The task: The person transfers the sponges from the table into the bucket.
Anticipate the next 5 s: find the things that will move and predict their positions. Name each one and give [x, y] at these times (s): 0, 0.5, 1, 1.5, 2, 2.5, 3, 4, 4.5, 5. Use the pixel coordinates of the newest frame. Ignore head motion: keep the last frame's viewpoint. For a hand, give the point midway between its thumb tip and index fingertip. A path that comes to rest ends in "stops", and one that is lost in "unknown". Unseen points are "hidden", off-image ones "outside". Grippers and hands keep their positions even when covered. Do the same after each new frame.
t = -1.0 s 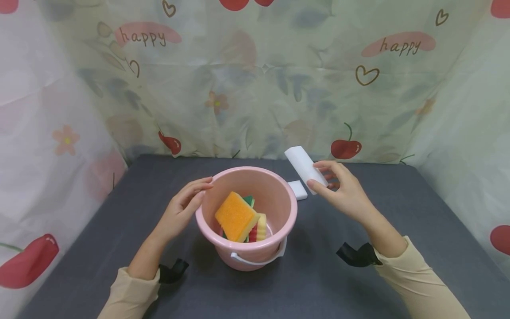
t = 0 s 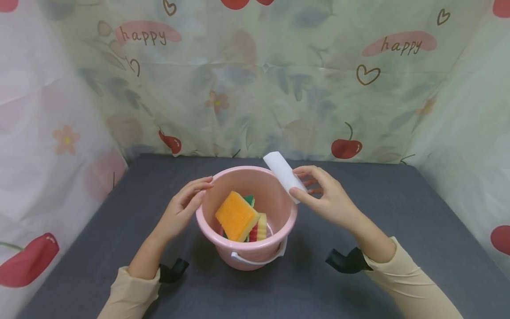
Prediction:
white rectangular sponge: [284, 175] [274, 178] [269, 182] [264, 183] [262, 185] [262, 197] stops
right hand: [291, 181] [282, 183] [277, 185] [273, 188] [268, 191] [267, 194] [271, 193] [300, 171] [297, 181] [293, 183]

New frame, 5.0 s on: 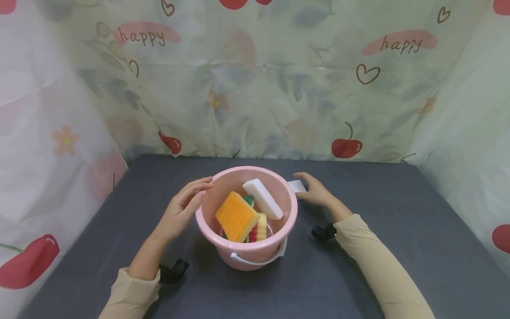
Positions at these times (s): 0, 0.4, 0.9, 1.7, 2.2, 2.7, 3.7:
white rectangular sponge: [296, 188] [296, 188] [297, 190] [300, 182] [304, 177] [306, 171] [304, 166]
right hand: [292, 183] [290, 185] [290, 189] [301, 183] [306, 178] [308, 173] [306, 169]

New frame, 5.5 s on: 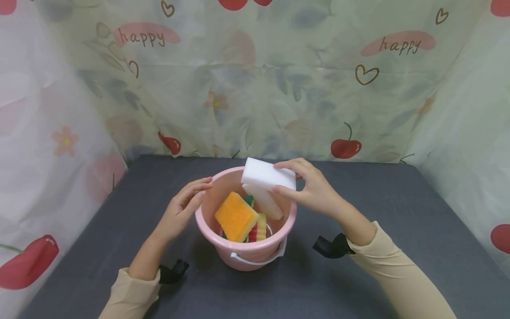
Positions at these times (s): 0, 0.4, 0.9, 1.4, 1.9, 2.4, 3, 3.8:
white rectangular sponge: [269, 176] [260, 184] [248, 194] [244, 196] [239, 200] [235, 202] [235, 204] [229, 210]
right hand: [274, 179] [265, 187] [254, 195] [249, 195] [245, 198] [240, 199] stops

